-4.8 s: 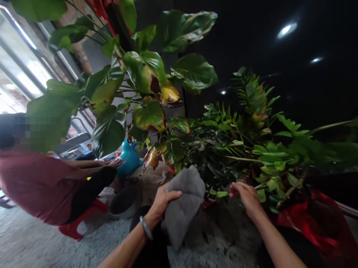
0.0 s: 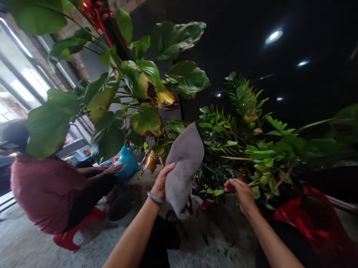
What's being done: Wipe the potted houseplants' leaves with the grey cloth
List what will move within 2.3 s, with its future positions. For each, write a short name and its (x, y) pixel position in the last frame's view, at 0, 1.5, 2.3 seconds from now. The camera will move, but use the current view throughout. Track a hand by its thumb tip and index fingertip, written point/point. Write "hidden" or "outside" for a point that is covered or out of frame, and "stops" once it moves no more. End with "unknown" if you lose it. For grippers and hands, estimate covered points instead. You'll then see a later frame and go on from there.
grey cloth: (184, 167) (207, 219) (226, 209)
left hand: (180, 166)/(181, 167) (203, 210)/(207, 203) (213, 202)/(221, 205)
right hand: (227, 179)/(226, 184) (229, 189)/(230, 194) (223, 224)/(227, 215)

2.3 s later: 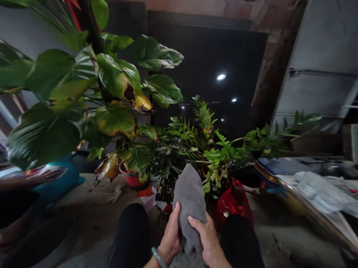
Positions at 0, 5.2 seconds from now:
grey cloth: (189, 205) (168, 199)
left hand: (178, 202)/(185, 203) (163, 178)/(161, 183)
right hand: (188, 216)/(190, 209) (171, 190)/(174, 186)

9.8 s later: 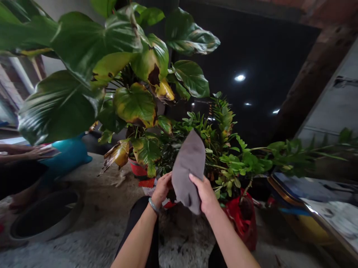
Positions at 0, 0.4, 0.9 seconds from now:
grey cloth: (189, 170) (200, 164) (206, 178)
right hand: (188, 176)/(188, 174) (202, 168)/(202, 166) (212, 176)/(210, 174)

